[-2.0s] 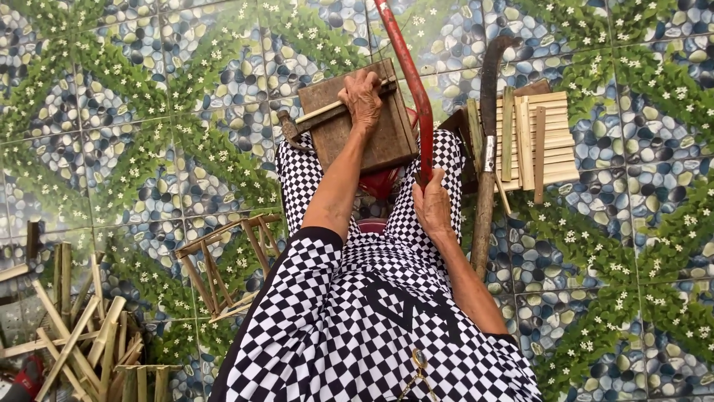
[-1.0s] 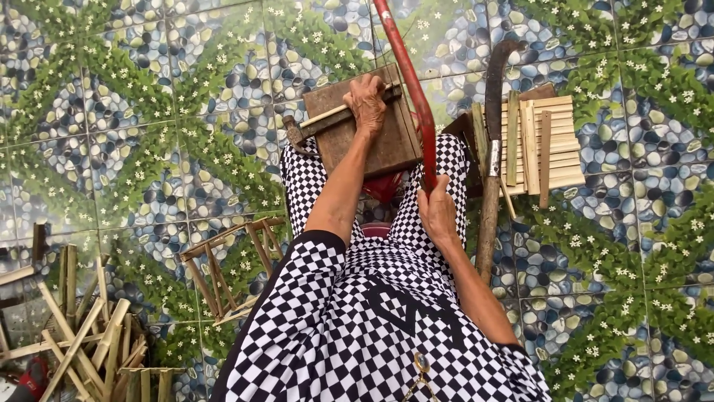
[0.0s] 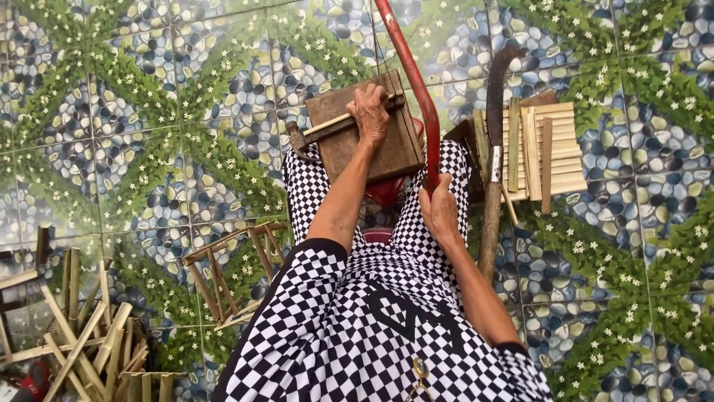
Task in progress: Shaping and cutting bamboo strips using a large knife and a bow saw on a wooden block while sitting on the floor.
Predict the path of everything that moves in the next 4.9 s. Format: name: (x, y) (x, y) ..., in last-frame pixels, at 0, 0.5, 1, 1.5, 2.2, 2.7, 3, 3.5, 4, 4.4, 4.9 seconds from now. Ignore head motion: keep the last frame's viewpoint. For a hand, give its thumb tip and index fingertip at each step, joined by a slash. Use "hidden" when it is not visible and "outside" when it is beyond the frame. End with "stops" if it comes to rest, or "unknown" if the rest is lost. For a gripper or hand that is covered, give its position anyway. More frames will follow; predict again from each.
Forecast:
left hand: (386, 96)/(386, 100) (387, 98)/(384, 101) (390, 99)/(387, 101) (388, 100)/(385, 102) (387, 98)/(385, 102) (385, 98)/(385, 102) (387, 98)/(386, 99) (378, 100)/(380, 99) (391, 106)/(384, 94) (392, 113)/(387, 102) (389, 113)/(386, 101)
right hand: (420, 189)/(431, 181) (418, 194)/(431, 186) (415, 165)/(424, 157) (410, 164)/(421, 154) (420, 197)/(429, 190) (420, 194)/(431, 189) (415, 165)/(425, 154) (416, 191)/(428, 182) (417, 194)/(432, 186) (414, 182)/(425, 176) (411, 180)/(424, 171)

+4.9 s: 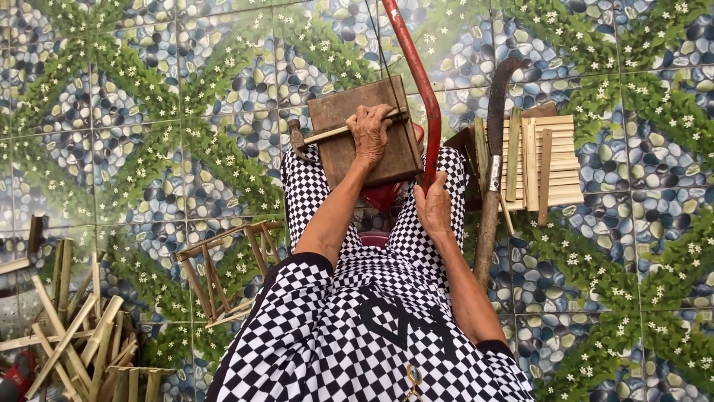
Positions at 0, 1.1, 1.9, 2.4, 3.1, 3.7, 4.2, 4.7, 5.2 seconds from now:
right hand: (413, 186)/(427, 178) (415, 180)/(424, 174) (413, 187)/(427, 179) (411, 179)/(424, 173) (410, 170)/(425, 163) (411, 186)/(426, 179) (412, 174)/(424, 168) (406, 166)/(424, 156) (410, 166)/(427, 156)

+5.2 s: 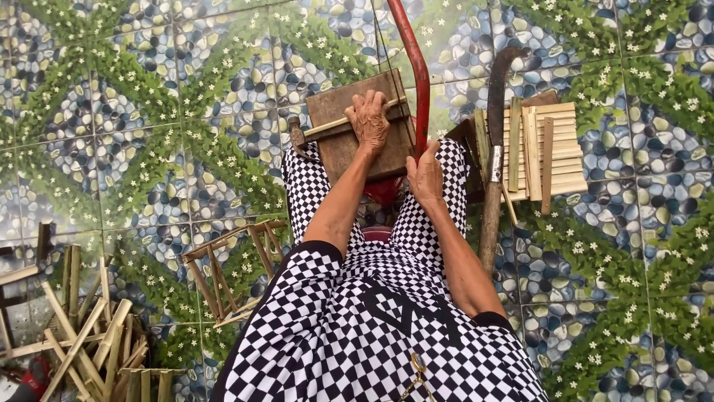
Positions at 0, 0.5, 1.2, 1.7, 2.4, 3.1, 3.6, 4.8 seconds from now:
red bow saw: (415, 53) (421, 59) (404, 50) (406, 50) (406, 51) (413, 68) (415, 65) (415, 49)
right hand: (408, 158)/(424, 147) (410, 161)/(426, 151) (407, 152)/(423, 141) (409, 161)/(420, 152) (408, 158)/(419, 149) (413, 180)/(423, 173) (414, 180)/(424, 173) (401, 148)/(427, 131)

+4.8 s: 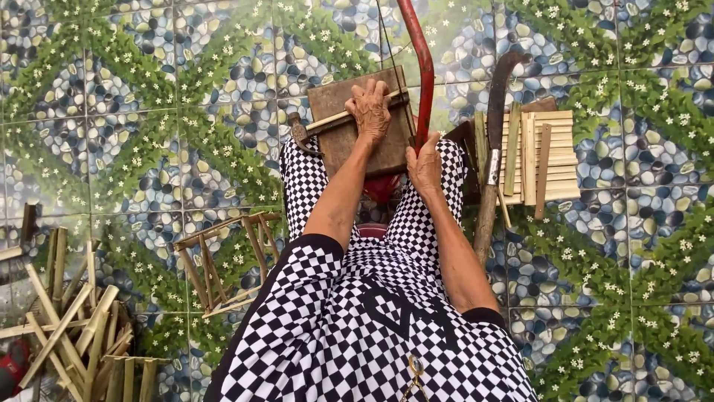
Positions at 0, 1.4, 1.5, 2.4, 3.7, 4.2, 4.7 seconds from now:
red bow saw: (422, 49) (415, 45) (411, 43) (422, 74) (415, 54) (423, 58) (421, 51)
right hand: (402, 148)/(429, 133) (403, 150)/(418, 139) (403, 152)/(419, 140) (415, 191)/(428, 184) (408, 162)/(421, 153) (410, 171)/(421, 164) (405, 154)/(421, 144)

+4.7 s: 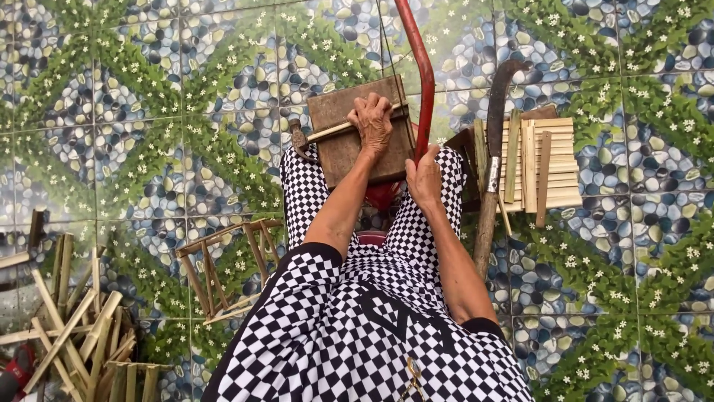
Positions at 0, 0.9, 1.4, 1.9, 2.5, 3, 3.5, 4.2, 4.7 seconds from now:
red bow saw: (422, 57) (421, 84) (416, 62) (428, 65) (428, 90) (422, 84) (429, 62) (436, 69) (449, 64)
right hand: (407, 159)/(422, 150) (421, 199)/(431, 192) (407, 162)/(420, 151) (413, 160)/(424, 152) (420, 203)/(434, 194) (419, 199)/(433, 191) (410, 155)/(427, 144) stops

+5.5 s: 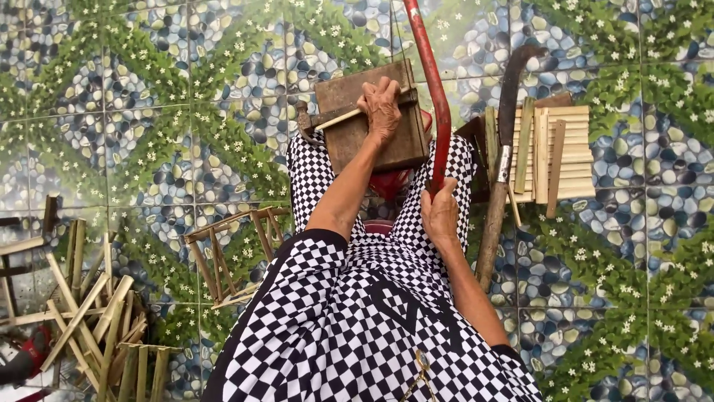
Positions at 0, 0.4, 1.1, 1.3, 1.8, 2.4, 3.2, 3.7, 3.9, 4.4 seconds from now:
red bow saw: (433, 76) (459, 84) (434, 80) (440, 77) (424, 80) (427, 48) (420, 86) (450, 101) (446, 104) (442, 109)
right hand: (423, 191)/(436, 184) (428, 196)/(444, 191) (426, 198)/(442, 190) (429, 195)/(443, 189) (429, 199)/(443, 191) (414, 156)/(428, 147) (425, 203)/(438, 196) (440, 223)/(456, 219) (442, 228)/(456, 223) (442, 236)/(455, 230)

